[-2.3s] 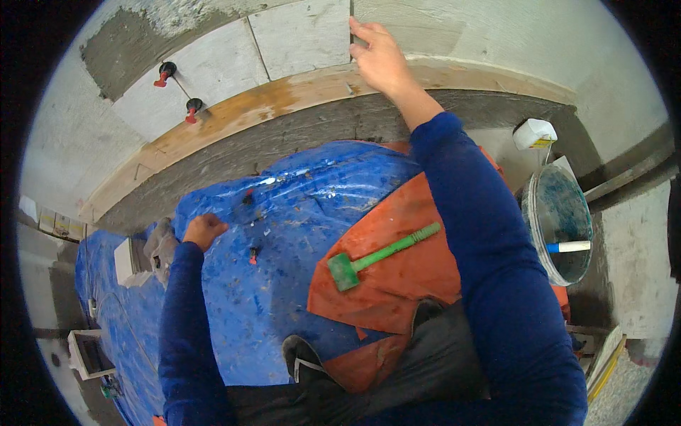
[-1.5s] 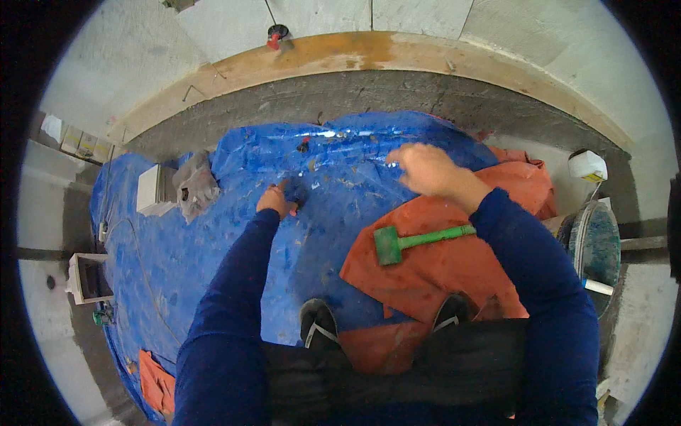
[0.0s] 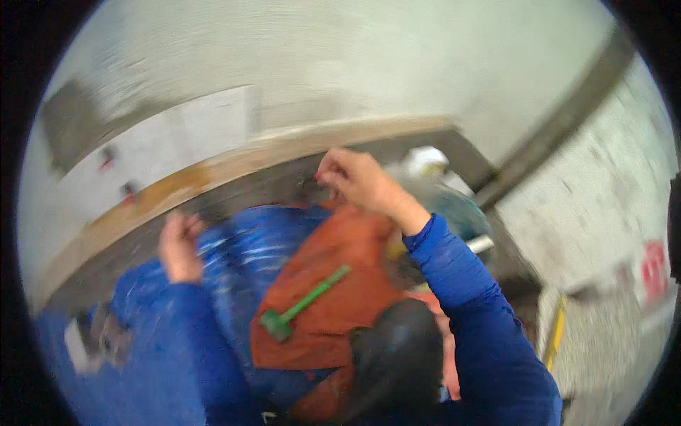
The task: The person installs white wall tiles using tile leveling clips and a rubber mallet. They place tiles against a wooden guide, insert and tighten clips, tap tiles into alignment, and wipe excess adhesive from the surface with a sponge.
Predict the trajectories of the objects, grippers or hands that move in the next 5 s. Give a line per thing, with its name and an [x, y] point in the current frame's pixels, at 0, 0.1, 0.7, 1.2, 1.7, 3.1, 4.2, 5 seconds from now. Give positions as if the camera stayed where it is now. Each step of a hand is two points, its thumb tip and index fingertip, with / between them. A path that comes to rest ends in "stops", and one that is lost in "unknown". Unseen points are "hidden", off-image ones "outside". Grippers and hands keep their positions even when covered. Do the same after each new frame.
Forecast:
black and red tile leveling clip: [319, 183] [347, 175] [410, 213] [437, 231] [448, 197] [208, 171] [197, 164] [193, 159]
left hand: [189, 200]/[200, 199] [186, 205]/[198, 205] [193, 226]/[204, 237] [228, 214]/[236, 225] [279, 209]/[277, 209] [206, 173]/[224, 165] [200, 162]/[212, 168] [189, 161]/[205, 166]
right hand: [313, 185]/[312, 182] [374, 177]/[373, 174] [433, 238]/[435, 235] [449, 213]/[453, 214] [443, 201]/[446, 199] [218, 177]/[219, 181] [210, 170]/[212, 181] [202, 163]/[207, 175]

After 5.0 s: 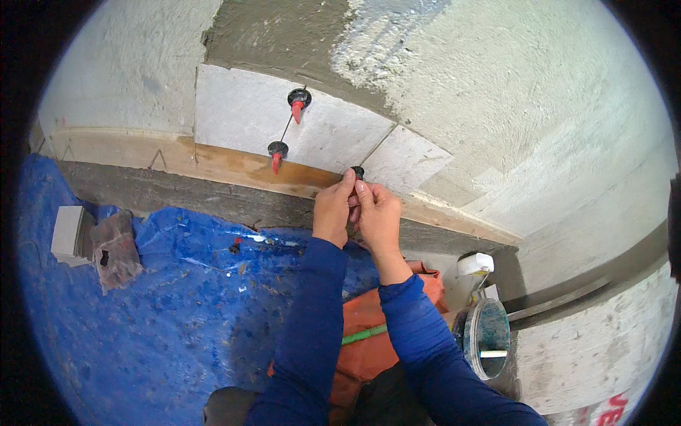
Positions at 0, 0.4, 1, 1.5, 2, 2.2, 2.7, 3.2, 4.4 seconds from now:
left hand: [350, 172]/[361, 187] [342, 172]/[354, 189] [338, 168]/[343, 187] [330, 161]/[330, 169] [313, 158]/[318, 169] [315, 160]/[327, 173] [335, 161]/[344, 174] [326, 163]/[340, 177] [335, 164]/[341, 172]
right hand: [361, 183]/[354, 195] [362, 182]/[350, 192] [352, 182]/[342, 188] [330, 172]/[319, 181] [340, 176]/[331, 187] [342, 177]/[332, 187] stops

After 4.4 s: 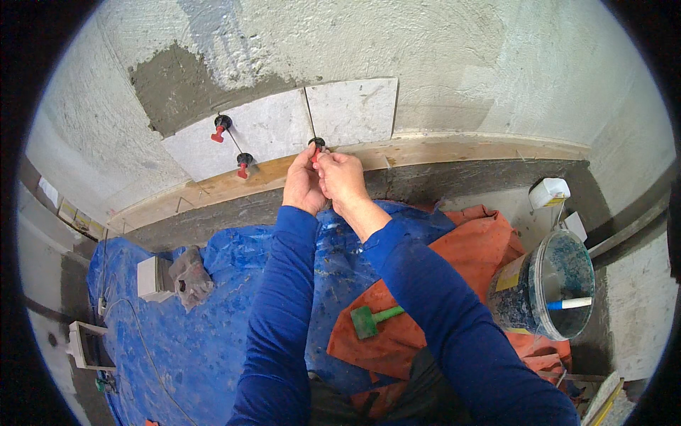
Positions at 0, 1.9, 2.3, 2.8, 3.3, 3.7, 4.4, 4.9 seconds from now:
left hand: [310, 144]/[319, 148] [314, 143]/[319, 147] [315, 140]/[322, 152] [306, 151]/[321, 161] [294, 201]/[294, 211] [254, 163]/[238, 163] [253, 170]/[241, 178] [288, 249]/[283, 239]
right hand: [319, 153]/[315, 165] [315, 154]/[313, 164] [315, 151]/[312, 163] [353, 134]/[352, 145] [334, 147]/[341, 158] [334, 141]/[338, 149] [331, 130]/[338, 142] [355, 111]/[364, 126]

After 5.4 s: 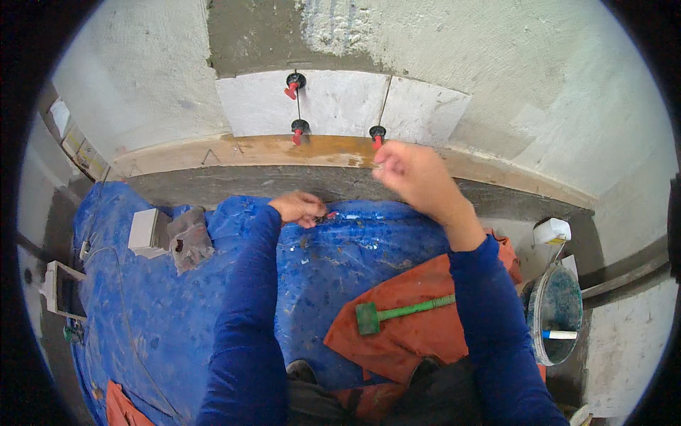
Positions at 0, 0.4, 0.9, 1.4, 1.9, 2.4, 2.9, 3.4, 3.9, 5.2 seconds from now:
black and red tile leveling clip: [325, 216] [370, 160] [401, 110] [401, 102] [416, 112] [558, 295] [542, 295] [526, 259] [456, 153] [396, 97]
left hand: [323, 210]/[324, 212] [361, 138]/[367, 146] [376, 109]/[393, 118] [409, 99]/[415, 104] [419, 112]/[418, 106] [405, 136]/[417, 134] [457, 193]/[458, 190] [471, 195]/[469, 196] [455, 154]/[455, 147] [389, 120]/[398, 114]
right hand: [379, 174]/[382, 163] [378, 164]/[381, 151] [411, 122]/[410, 121] [417, 115]/[416, 120] [433, 124]/[430, 128] [562, 292]/[564, 298] [546, 296]/[549, 297] [565, 298]/[567, 299] [473, 176]/[472, 171] [407, 106]/[408, 116]

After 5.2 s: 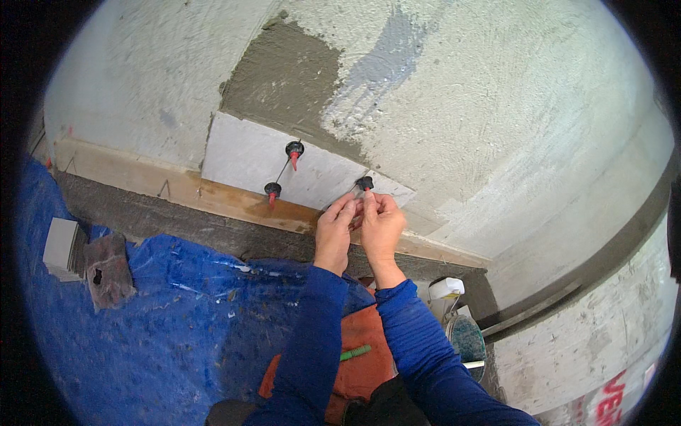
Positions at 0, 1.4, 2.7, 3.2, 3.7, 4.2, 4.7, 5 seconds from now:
black and red tile leveling clip: [365, 185] [354, 179] [344, 174] [343, 172] [342, 172] [345, 175] [352, 172] [352, 171]
left hand: [351, 201]/[354, 195] [337, 180]/[348, 192] [341, 170]/[344, 181] [337, 166]/[346, 180] [335, 166]/[347, 173] [340, 165]/[348, 178] [349, 165]/[355, 176] [347, 167]/[351, 178]
right hand: [368, 192]/[364, 200] [354, 182]/[348, 191] [339, 179]/[328, 188] [335, 176]/[328, 184] [334, 177]/[327, 183] [394, 197]/[394, 201] [395, 196]/[400, 193] [395, 194]/[404, 192]

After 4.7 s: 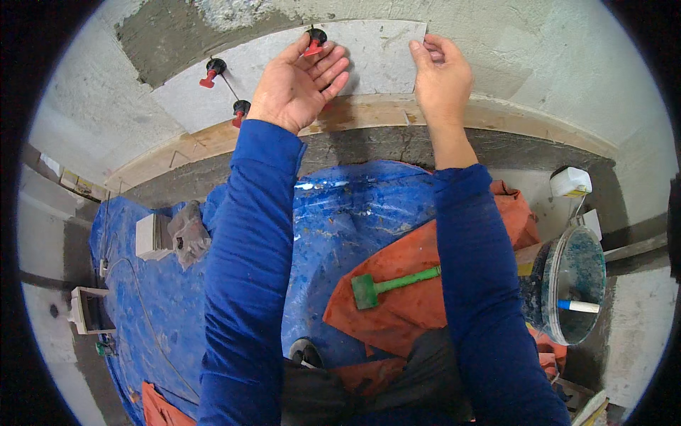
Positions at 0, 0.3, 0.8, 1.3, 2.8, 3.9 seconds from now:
left hand: [304, 37]/[328, 44] [304, 40]/[327, 48] [291, 46]/[292, 27] [292, 46]/[292, 27] [298, 39]/[320, 51] [302, 38]/[319, 50]
right hand: [412, 44]/[426, 40] [409, 41]/[427, 37] [399, 43]/[422, 39] [402, 39]/[426, 35] [345, 48]/[417, 35] [316, 53]/[377, 37]

